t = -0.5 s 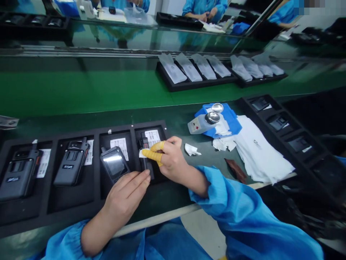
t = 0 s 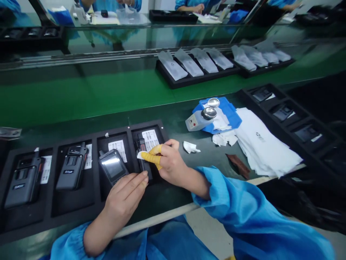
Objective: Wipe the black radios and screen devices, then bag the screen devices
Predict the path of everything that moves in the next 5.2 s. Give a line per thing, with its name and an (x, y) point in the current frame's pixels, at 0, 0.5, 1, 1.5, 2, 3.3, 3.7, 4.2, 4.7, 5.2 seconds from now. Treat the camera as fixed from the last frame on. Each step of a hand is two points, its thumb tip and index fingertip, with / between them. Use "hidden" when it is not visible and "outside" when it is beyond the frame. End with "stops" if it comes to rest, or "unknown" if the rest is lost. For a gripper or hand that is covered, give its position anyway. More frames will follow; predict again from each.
black radio with screen and belt clip: (143, 155) (143, 157) (142, 158) (142, 158) (142, 157) (149, 160) (149, 161) (167, 153) (166, 156) (160, 153)
black radio with screen and belt clip: (114, 167) (114, 167) (114, 167) (129, 161) (128, 157) (113, 173) (111, 170) (98, 170) (117, 175) (114, 173)
small white wipe: (141, 155) (201, 162) (204, 163) stops
left hand: (140, 186)/(149, 182) (141, 186)/(150, 181) (114, 184)/(103, 183) (132, 177)/(125, 167) (137, 170)/(113, 145) (117, 170)/(110, 157) (123, 172)/(109, 154) (86, 167)/(96, 150) (118, 193)/(105, 141) (110, 181)/(110, 144)
right hand: (156, 157)/(139, 158) (209, 164)/(204, 164) (144, 171)/(143, 150) (145, 174)/(144, 152) (144, 174)/(144, 153) (149, 168)/(144, 155) (148, 170)/(145, 151) (170, 150)/(163, 145) (168, 152)/(163, 148) (163, 148)/(157, 147)

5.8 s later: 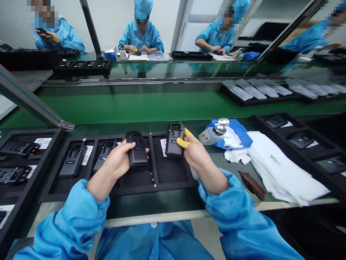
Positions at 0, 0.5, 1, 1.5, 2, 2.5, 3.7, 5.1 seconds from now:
black radio with screen and belt clip: (175, 140) (165, 141) stops
black radio with screen and belt clip: (104, 155) (104, 155) (108, 151) (110, 153) (114, 156) (115, 159) (121, 157) (120, 158)
black radio with screen and belt clip: (73, 160) (73, 160) (73, 160) (73, 160) (79, 155) (72, 155) (92, 160) (59, 174)
left hand: (137, 143)/(139, 139) (134, 143)/(132, 132) (112, 163)/(104, 141) (111, 155)/(101, 144) (84, 161)/(71, 147) (80, 155)/(64, 144) (100, 168)/(80, 147) (34, 177)/(64, 163)
right hand: (174, 139)/(175, 128) (167, 140)/(168, 128) (124, 163)/(117, 152) (94, 182)/(105, 150) (107, 181)/(114, 150) (107, 185)/(115, 147) (112, 175)/(116, 152) (112, 174)/(119, 147)

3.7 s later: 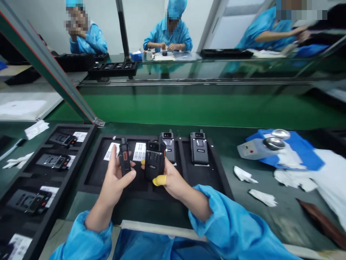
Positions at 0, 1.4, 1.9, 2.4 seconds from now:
black radio with screen and belt clip: (155, 160) (157, 162) (160, 163) (163, 163)
black radio with screen and belt clip: (125, 158) (101, 170) (115, 161) (127, 154)
left hand: (135, 168)/(114, 144) (86, 171)/(104, 158) unknown
right hand: (148, 179)/(148, 154) (150, 178)/(154, 150) unknown

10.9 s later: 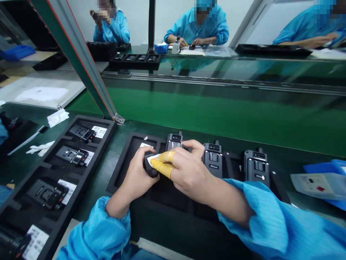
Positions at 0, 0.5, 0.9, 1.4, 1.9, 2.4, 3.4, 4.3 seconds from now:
black radio with screen and belt clip: (174, 142) (174, 142) (174, 142) (174, 142) (174, 142) (175, 159) (182, 187) (181, 188)
black radio with screen and belt clip: (151, 165) (151, 164) (149, 165) (145, 152) (146, 148) stops
small white wipe: (153, 159) (158, 151) (165, 151) (217, 175) (218, 177) (221, 179) (198, 183) (205, 173)
left hand: (156, 172)/(154, 153) (153, 172)/(153, 153) (153, 170)/(153, 153) (156, 146)/(138, 128) (183, 149)/(167, 125) (182, 174)/(174, 142) (183, 196)/(193, 178) (183, 194)/(192, 176)
right hand: (166, 163)/(157, 167) (169, 158)/(160, 160) (178, 156)/(173, 162) (237, 189)/(223, 189) (237, 191)/(222, 188) (237, 190)/(222, 184) (223, 194)/(201, 193) (222, 190)/(203, 187)

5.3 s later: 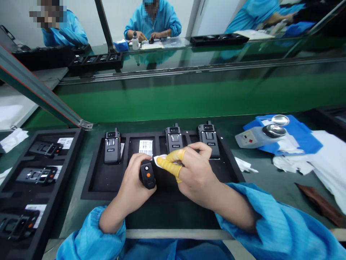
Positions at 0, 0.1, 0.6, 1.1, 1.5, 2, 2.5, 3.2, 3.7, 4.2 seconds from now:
black radio with screen and belt clip: (174, 141) (174, 141) (174, 141) (174, 141) (174, 141) (174, 141) (174, 141) (179, 140) (178, 168) (176, 167)
black radio with screen and belt clip: (148, 174) (148, 174) (145, 172) (147, 174) (146, 174) (146, 173) (144, 146) stops
small white wipe: (159, 159) (157, 159) (147, 158) (161, 150) (155, 151) (159, 152) (198, 154) (202, 154) (202, 156) (188, 152)
left hand: (148, 179)/(152, 161) (149, 179)/(152, 161) (151, 173)/(150, 161) (148, 177)/(150, 161) (148, 177)/(149, 160) (149, 177)/(150, 160) (150, 140)/(132, 122) (184, 146)/(171, 119) (181, 178)/(185, 154) (179, 177)/(183, 154)
right hand: (176, 164)/(160, 167) (173, 165)/(157, 167) (160, 173)/(153, 177) (171, 156)/(164, 161) (167, 159)/(155, 159) (174, 155)/(167, 162) (213, 163)/(198, 157) (215, 164)/(201, 158) (218, 164)/(199, 158) (207, 161)/(190, 161)

